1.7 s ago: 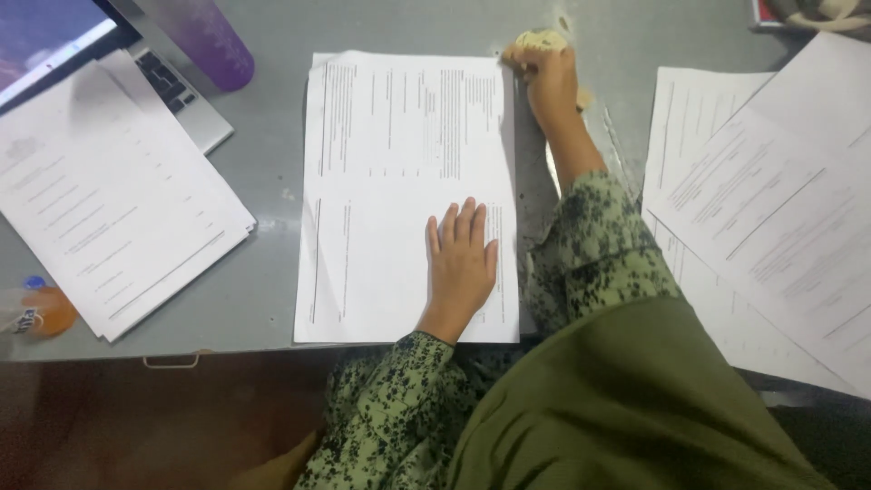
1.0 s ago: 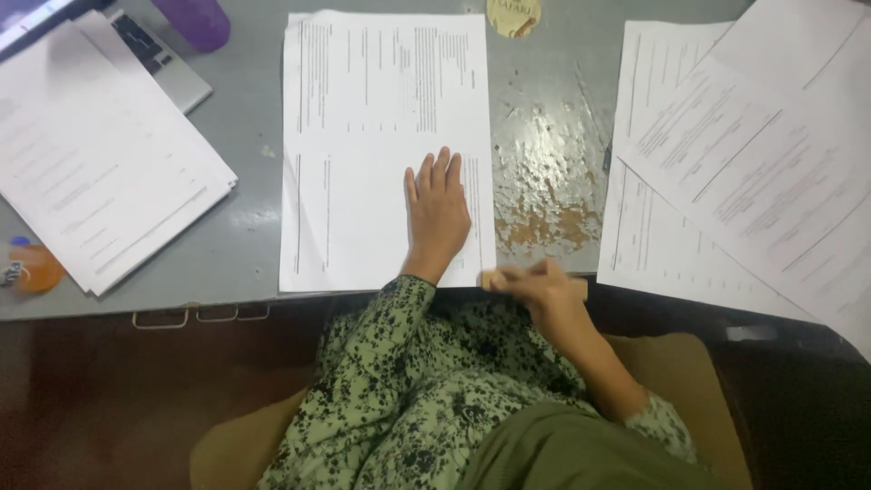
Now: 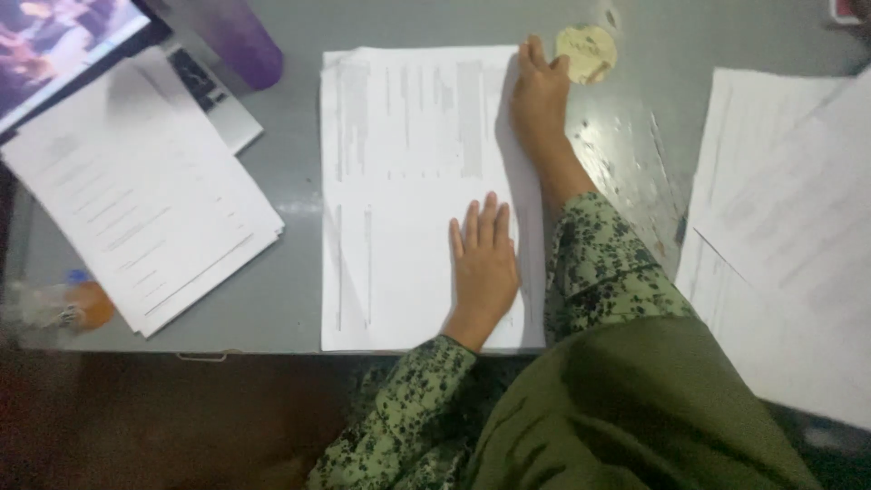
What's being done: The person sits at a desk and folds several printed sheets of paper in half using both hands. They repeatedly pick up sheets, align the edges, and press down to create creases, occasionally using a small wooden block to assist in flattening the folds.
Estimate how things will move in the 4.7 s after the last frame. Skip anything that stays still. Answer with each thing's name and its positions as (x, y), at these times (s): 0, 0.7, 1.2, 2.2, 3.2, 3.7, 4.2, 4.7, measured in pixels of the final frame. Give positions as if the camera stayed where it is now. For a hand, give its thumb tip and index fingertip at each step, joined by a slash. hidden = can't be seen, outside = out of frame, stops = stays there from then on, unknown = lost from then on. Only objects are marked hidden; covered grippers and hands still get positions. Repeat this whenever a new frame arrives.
printed sheets, folded booklet: (429, 197) (432, 224) (434, 228) (428, 227) (429, 217) (423, 202) (416, 195) (419, 196)
small wooden block: (533, 68) (576, 130) (591, 188) (584, 200) (563, 234) (545, 162) (537, 65) (545, 176)
left hand: (510, 242)/(505, 205) (518, 258)/(513, 220) (518, 260)/(510, 224) (516, 260)/(507, 224) (518, 255)/(520, 219) (512, 245)/(513, 212) stops
right hand: (525, 63)/(525, 41) (567, 132)/(567, 99) (581, 190)/(594, 170) (574, 203)/(583, 181) (543, 222)/(535, 210) (534, 166)/(534, 151) (539, 57)/(537, 63) (531, 173)/(526, 162)

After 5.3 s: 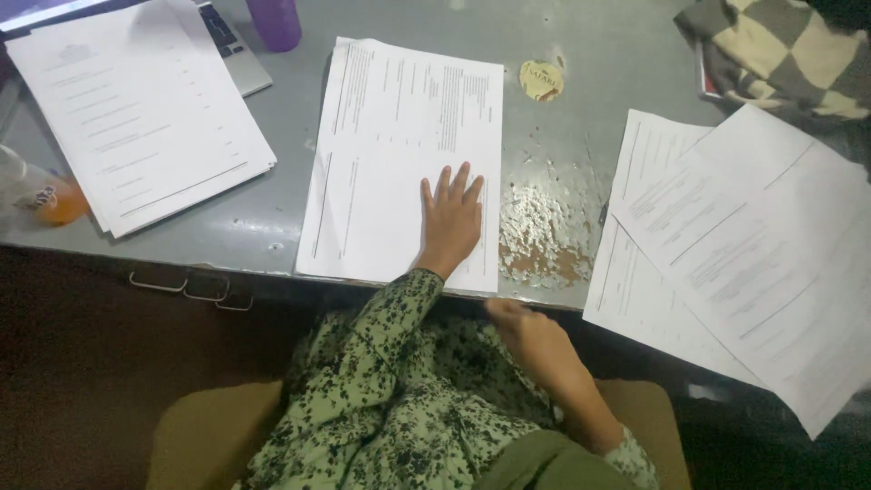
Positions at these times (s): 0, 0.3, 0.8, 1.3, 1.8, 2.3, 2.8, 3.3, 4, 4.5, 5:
printed sheets, folded booklet: (406, 161) (419, 168) (459, 214) (461, 215) (464, 220) (453, 244) (467, 234) (446, 199) (430, 202) stops
small wooden block: (514, 324) (628, 257) (673, 275) stops
left hand: (477, 205)/(481, 179) (484, 221)/(489, 193) (462, 260)/(470, 249) (392, 243)/(363, 204) (399, 258)/(346, 192) (380, 269)/(341, 208) (385, 264)/(349, 198) (392, 221)/(382, 168) (357, 178)/(347, 137) (353, 173)/(337, 129) (360, 283)/(369, 299)
right hand: (502, 328)/(485, 315) (615, 255)/(620, 236) (568, 241)/(584, 221) (550, 255)/(589, 234) (547, 252)/(602, 224) (539, 306)/(528, 330) (563, 259)/(587, 248) (431, 273)/(409, 249) (416, 296)/(397, 275) stops

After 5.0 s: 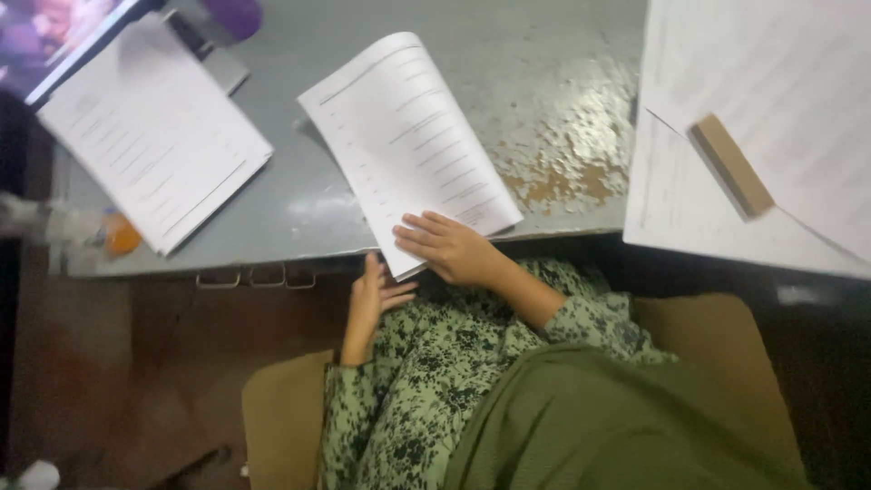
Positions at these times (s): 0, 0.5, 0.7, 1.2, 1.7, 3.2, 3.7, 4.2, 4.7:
printed sheets, folded booklet: (408, 152) (406, 151) (405, 152) (407, 151) (391, 145) (380, 122) (379, 119) (374, 134) (378, 124)
small wooden block: (731, 166) (731, 166) (731, 166) (731, 166) (731, 166) (731, 166) (731, 166) (558, 180) (482, 180)
left hand: (368, 253)/(390, 264) (386, 251)/(398, 251) (387, 253)/(402, 253) (390, 253)/(403, 255) (340, 225)/(344, 225) (434, 202)/(447, 179) (452, 208)/(450, 177) (453, 219)/(440, 185) (447, 227)/(411, 163)
right hand: (419, 259)/(394, 242) (413, 262)/(391, 243) (413, 263)/(388, 244) (407, 282)/(387, 245) (479, 197)/(448, 177) (477, 200)/(460, 169) (637, 162)/(662, 143) (570, 164)/(551, 147) (447, 176)/(426, 165)

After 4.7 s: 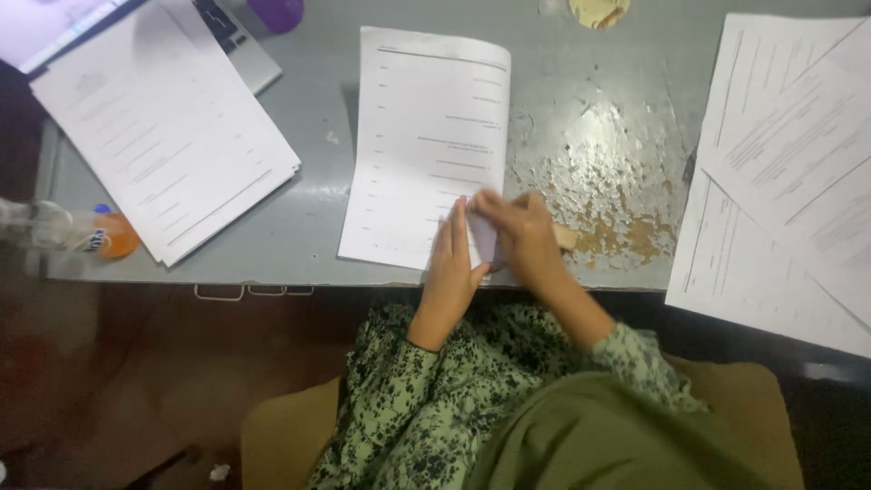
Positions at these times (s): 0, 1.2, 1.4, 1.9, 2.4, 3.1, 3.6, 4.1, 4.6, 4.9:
printed sheets, folded booklet: (427, 152) (430, 156) (431, 149) (434, 148) (426, 153) (433, 154) (426, 153) (429, 151) (479, 186) (493, 190)
small wooden block: (533, 226) (527, 210) (514, 186) (510, 49) (489, 194) (518, 52) (517, 213) (513, 220) (535, 286) (468, 253)
left hand: (486, 268)/(461, 200) (510, 235)/(499, 201) (514, 232)/(496, 192) (510, 233)/(495, 193) (504, 233)/(467, 185) (508, 232)/(486, 191) (504, 229)/(482, 190) (481, 226)/(484, 190) (496, 275)/(501, 253) (460, 264)/(423, 224)
right hand: (494, 215)/(473, 201) (509, 211)/(501, 194) (506, 187)/(500, 171) (513, 44)/(512, 44) (476, 188)/(454, 176) (500, 46)/(495, 29) (518, 222)/(507, 200) (528, 228)/(506, 204) (531, 289)/(505, 263) (459, 238)/(440, 218)

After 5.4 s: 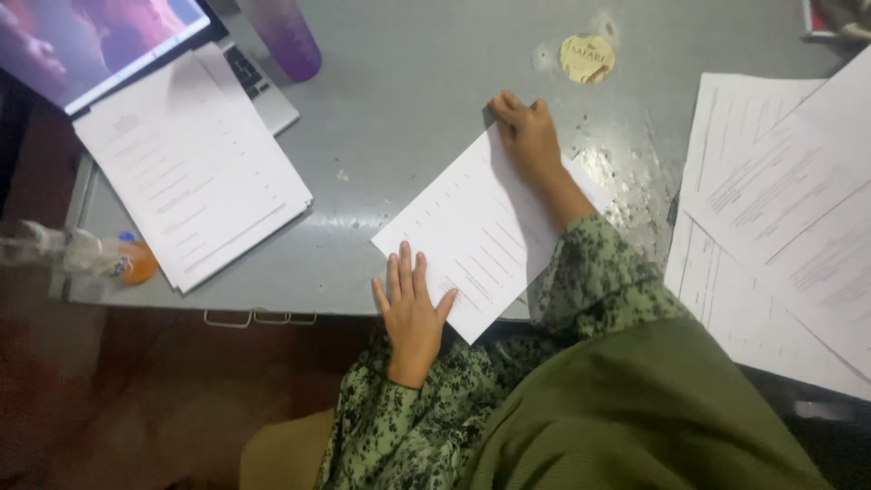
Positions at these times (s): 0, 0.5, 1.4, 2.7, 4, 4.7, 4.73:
printed sheets, folded booklet: (490, 229) (488, 219) (488, 215) (449, 265) (436, 237) (265, 137) (259, 136)
small wooden block: (514, 125) (456, 260) (630, 158) (636, 171) stops
left hand: (456, 292)/(420, 256) (446, 293)/(417, 250) (404, 308)/(405, 305) (281, 318)/(350, 298) (367, 298)/(350, 294) (203, 289)/(231, 274) (198, 293)/(229, 275)
right hand: (498, 120)/(489, 101) (450, 266)/(430, 242) (617, 164)/(629, 156) (487, 370)/(454, 371) (481, 341)/(489, 336) (285, 239)/(298, 211) (277, 238)/(290, 211)

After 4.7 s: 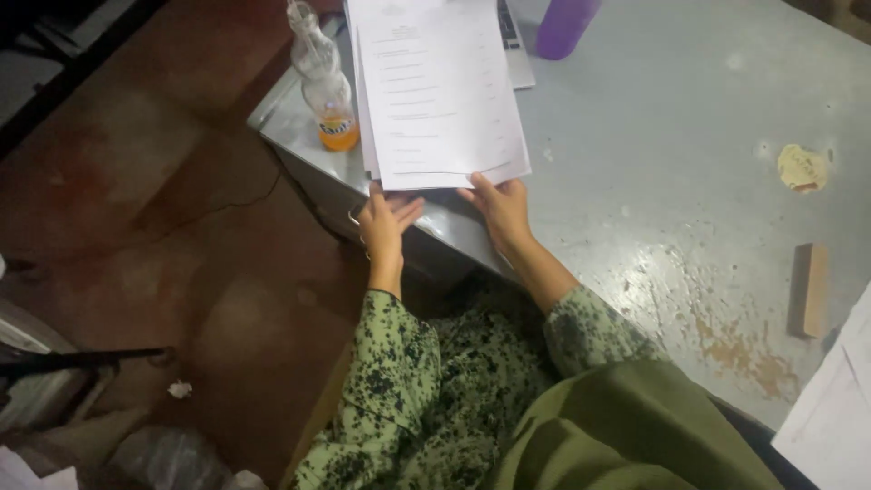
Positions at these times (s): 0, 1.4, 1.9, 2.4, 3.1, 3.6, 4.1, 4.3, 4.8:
printed sheets, folded booklet: (438, 84) (364, 61) stops
overlapping large printed sheets: hidden outside outside outside (865, 320) (819, 305) (803, 311) (797, 310) (786, 310)
right hand: (471, 174)/(485, 157) (862, 409)/outside outside outside (717, 349)/(739, 335) (716, 355)/(770, 339) (709, 370)/(715, 356) (713, 370)/(718, 354) (715, 376)/(714, 360)

